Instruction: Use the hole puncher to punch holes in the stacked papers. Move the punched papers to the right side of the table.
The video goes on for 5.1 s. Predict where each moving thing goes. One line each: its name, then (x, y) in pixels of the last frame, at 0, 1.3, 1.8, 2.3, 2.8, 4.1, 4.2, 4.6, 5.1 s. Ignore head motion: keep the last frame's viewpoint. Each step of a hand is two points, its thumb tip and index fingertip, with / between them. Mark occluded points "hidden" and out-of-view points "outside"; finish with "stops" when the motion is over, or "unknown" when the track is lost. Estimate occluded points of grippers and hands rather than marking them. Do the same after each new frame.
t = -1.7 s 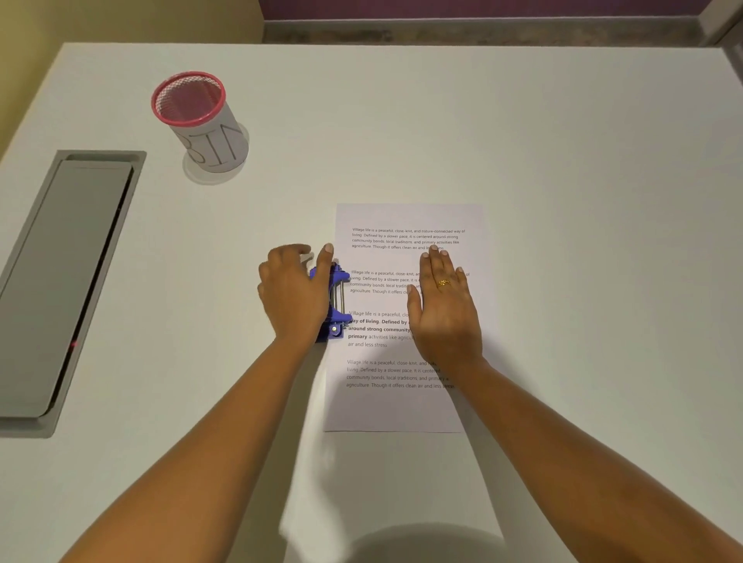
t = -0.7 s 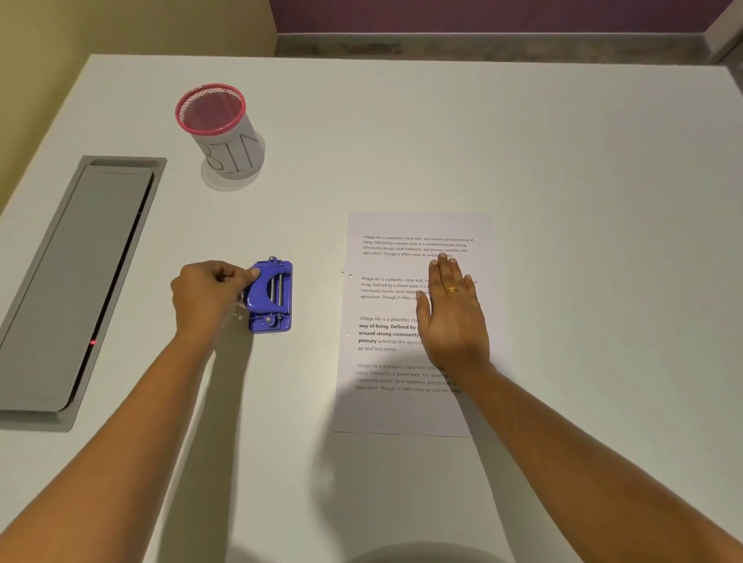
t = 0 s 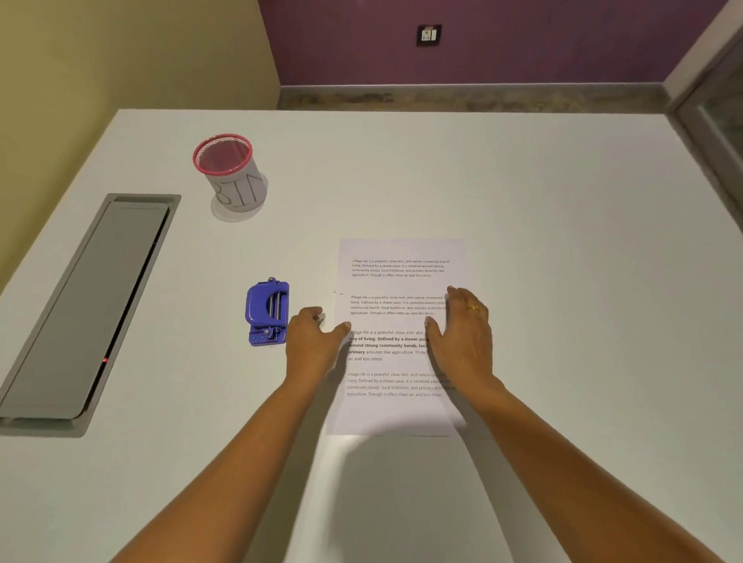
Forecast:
stack of printed papers: (398, 331) (402, 332) (406, 329) (403, 332) (416, 302) (444, 287) (447, 293) (450, 302) (518, 253)
left hand: (345, 321)/(317, 308) (369, 319)/(359, 315) (380, 294)/(374, 307) (356, 312)/(358, 307) (364, 296)/(376, 285) (351, 323)/(360, 302) (351, 335)/(360, 308) (349, 345)/(357, 335) (438, 308)/(436, 302)
right hand: (432, 314)/(453, 284) (432, 338)/(473, 315) (432, 337)/(472, 313) (431, 337)/(473, 312) (461, 301)/(483, 301) (521, 335)/(514, 317) (515, 347)/(514, 323) (525, 378)/(515, 367) (605, 316)/(594, 310)

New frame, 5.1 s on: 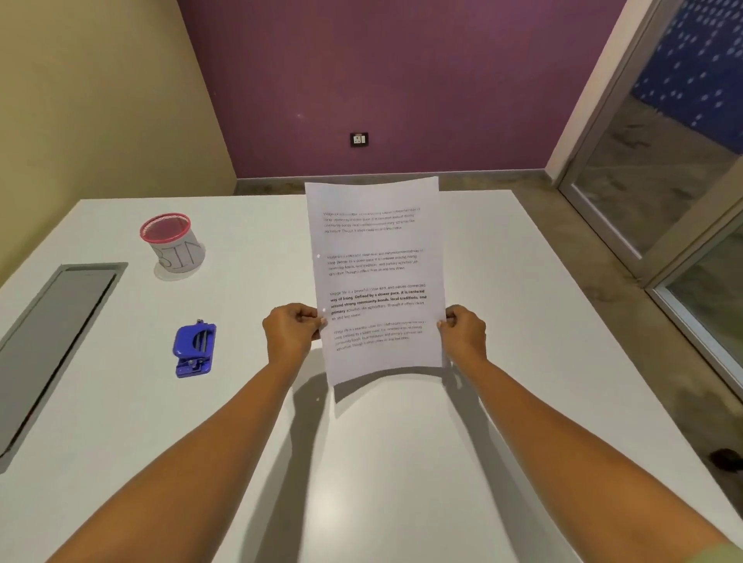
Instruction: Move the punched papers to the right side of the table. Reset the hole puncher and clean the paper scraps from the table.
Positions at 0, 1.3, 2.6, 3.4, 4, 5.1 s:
stack of printed papers: (378, 281) (482, 249) (495, 240) stops
left hand: (322, 325)/(319, 320) (457, 252)/(454, 250) (394, 383)/(383, 372) (168, 399)/(165, 392) (179, 347)/(182, 339) (163, 357)/(179, 346)
right hand: (447, 323)/(442, 320) (544, 256)/(542, 252) (460, 368)/(470, 344) (281, 413)/(300, 375) (277, 400)/(296, 367) (228, 377)/(241, 367)

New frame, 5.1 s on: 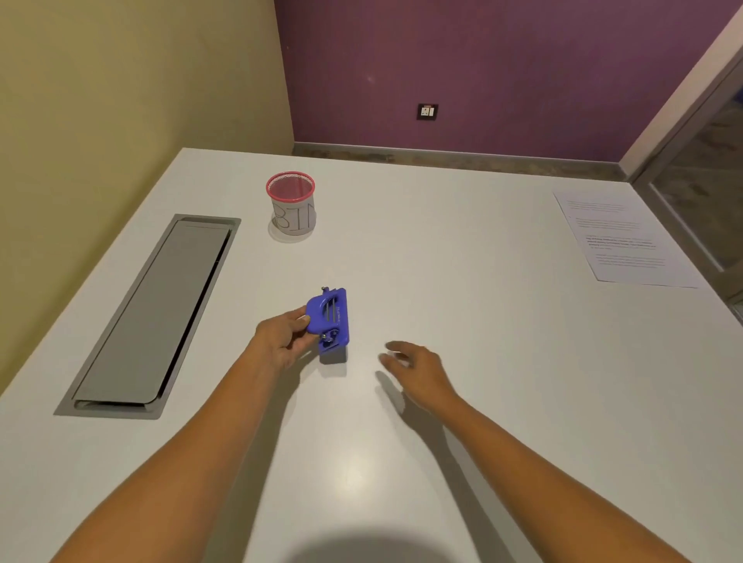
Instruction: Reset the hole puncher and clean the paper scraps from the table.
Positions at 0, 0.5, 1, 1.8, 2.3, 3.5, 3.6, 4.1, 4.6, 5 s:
blue hole puncher: (330, 319) (329, 299) (298, 306) (239, 306) (240, 301) (234, 312) stops
left hand: (308, 323)/(316, 313) (316, 298)/(336, 307) (292, 306)/(310, 303) (242, 303)/(224, 309) (249, 307)/(212, 287) (298, 326)/(282, 305) stops
right hand: (381, 353)/(384, 343) (323, 327)/(322, 294) (346, 318)/(347, 302) (390, 336)/(381, 336) (381, 336)/(373, 336) (365, 309)/(358, 307) (363, 311)/(357, 306) (344, 306)/(342, 309) (350, 312)/(345, 312) (338, 346)/(338, 342)

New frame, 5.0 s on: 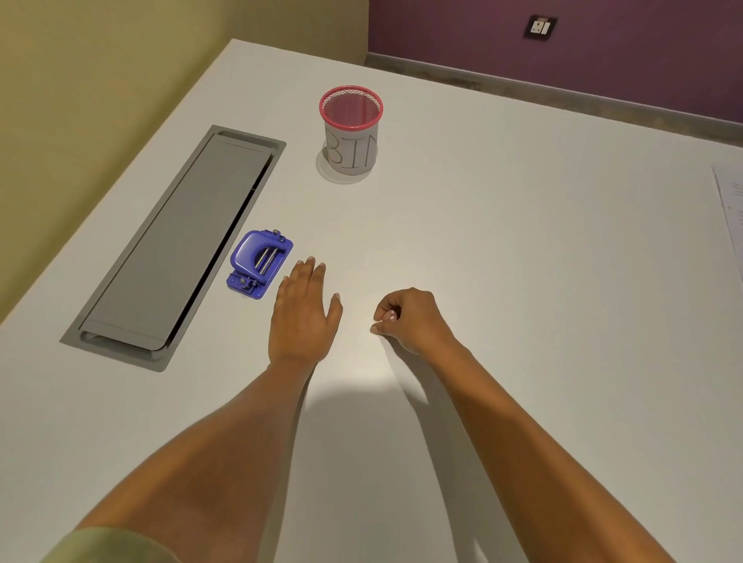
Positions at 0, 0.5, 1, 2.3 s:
left hand: (332, 293)/(317, 264) (332, 292)/(318, 263) (335, 269)/(329, 245) (337, 252)/(327, 227)
right hand: (375, 329)/(376, 322) (385, 319)/(378, 322) (406, 285)/(406, 281) (356, 86)/(352, 82)

